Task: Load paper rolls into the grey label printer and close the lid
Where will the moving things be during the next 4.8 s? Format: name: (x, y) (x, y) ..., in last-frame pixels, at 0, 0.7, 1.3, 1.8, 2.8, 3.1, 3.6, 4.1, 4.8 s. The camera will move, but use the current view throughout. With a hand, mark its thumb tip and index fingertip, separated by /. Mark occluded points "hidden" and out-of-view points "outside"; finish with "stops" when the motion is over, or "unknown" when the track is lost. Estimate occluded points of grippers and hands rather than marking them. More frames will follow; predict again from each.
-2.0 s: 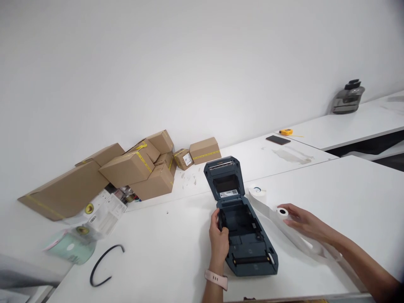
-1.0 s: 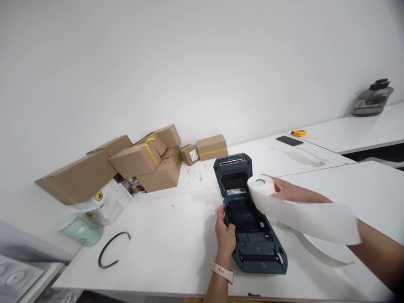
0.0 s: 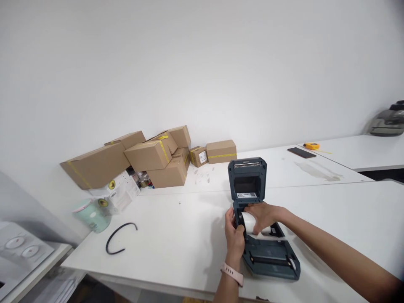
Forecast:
grey label printer: (258, 222) (258, 222) (261, 222) (257, 230) (259, 236) (259, 235) stops
left hand: (243, 228)/(234, 207) (243, 226)/(239, 210) (254, 258)/(248, 235) (266, 295)/(278, 291) (251, 245)/(236, 230) (252, 265)/(245, 258) (273, 282)/outside (235, 261)/(244, 278) (241, 246)/(236, 232)
right hand: (256, 236)/(243, 216) (249, 188)/(243, 185) (265, 177)/(251, 173) (291, 258)/(274, 239) (295, 266)/(275, 248) (297, 265)/(277, 243) (287, 263)/(274, 240) (276, 250)/(265, 238) (300, 258)/(289, 232)

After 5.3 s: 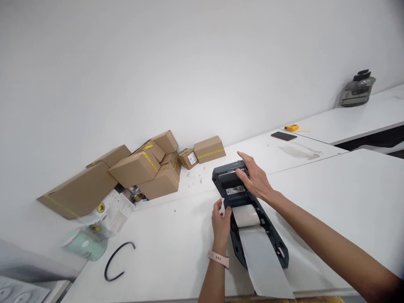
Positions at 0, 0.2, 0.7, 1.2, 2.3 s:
large white paper roll: (246, 215) (246, 215) (246, 215) hidden (277, 182)
left hand: (228, 205)/(222, 199) (232, 212)/(226, 204) (233, 225)/(227, 208) (232, 227)/(230, 214) (234, 227)/(232, 214)
right hand: (237, 169)/(237, 151) (233, 158)/(232, 148) (243, 200)/(236, 192) unknown

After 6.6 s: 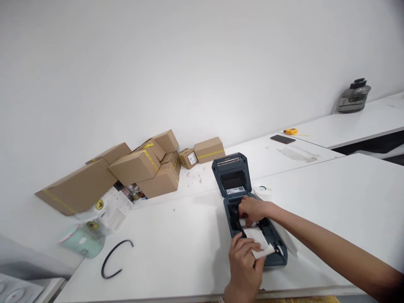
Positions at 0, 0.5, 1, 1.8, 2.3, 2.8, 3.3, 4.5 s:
grey label printer: (244, 210) (244, 210) (249, 217) (250, 225) (250, 226) (250, 224) (249, 224) (247, 212)
left hand: (258, 251)/(264, 250) (261, 263)/(270, 265) (259, 272)/(271, 274) (251, 262)/(250, 244) (261, 270)/(256, 259) (259, 275)/(270, 280) unknown
right hand: (250, 226)/(248, 223) (232, 180)/(229, 180) (245, 179)/(234, 176) (282, 269)/(262, 244) (288, 263)/(266, 243) (278, 258)/(261, 239) (260, 244)/(252, 230) (240, 161)/(241, 150)

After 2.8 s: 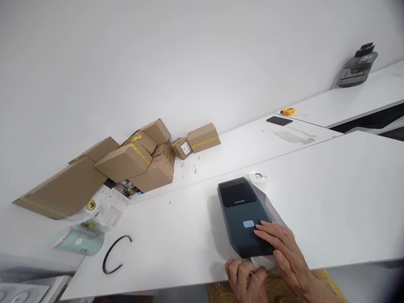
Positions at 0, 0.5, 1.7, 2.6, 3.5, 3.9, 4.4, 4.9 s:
grey label printer: (244, 215) (243, 215) (241, 204) (238, 204) (241, 206) stops
large white paper roll: (258, 181) (258, 181) (258, 181) (258, 181) (258, 181) (258, 181) (256, 178) (233, 196)
small white paper roll: hidden hidden (242, 212) (242, 210) (269, 200) (283, 195) stops
right hand: (273, 251)/(255, 233) (254, 237)/(246, 224) (233, 151)/(233, 138) (241, 209)/(239, 212) unknown

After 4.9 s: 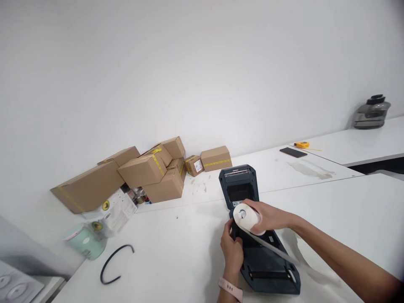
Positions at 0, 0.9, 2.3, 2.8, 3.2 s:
grey label printer: (256, 232) (256, 232) (258, 240) (258, 242) (259, 244)
left hand: (239, 241)/(234, 219) (238, 241)/(233, 219) (240, 254)/(227, 240) (244, 262)/(234, 249) (245, 262)/(234, 249)

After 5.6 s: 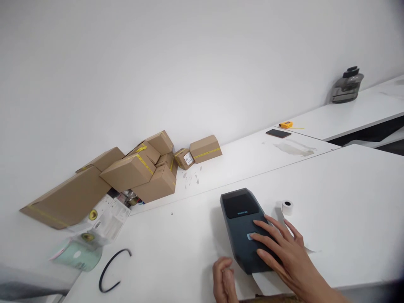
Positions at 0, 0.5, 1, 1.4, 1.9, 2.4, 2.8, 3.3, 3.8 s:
grey label printer: (249, 229) (250, 229) (250, 222) (245, 214) (244, 215) (243, 215) (244, 214) (244, 214) (246, 219)
large white paper roll: hidden hidden (244, 217) (244, 217) (244, 218) (241, 218) (241, 219) (243, 221) (285, 193)
left hand: (226, 267)/(230, 257) (238, 262)/(227, 241) (212, 213)/(207, 203) (228, 211)/(224, 205) (228, 208)/(227, 209) (230, 211)/(231, 211) (231, 210)/(232, 211) (231, 209)/(230, 206) (231, 208)/(229, 205)
right hand: (261, 250)/(251, 238) (284, 258)/(277, 230) (255, 199)/(249, 178) (232, 158)/(233, 147) (239, 207)/(233, 201) (244, 229)/(230, 210) (249, 231)/(232, 212) (253, 234)/(232, 217) (298, 203)/(266, 176)

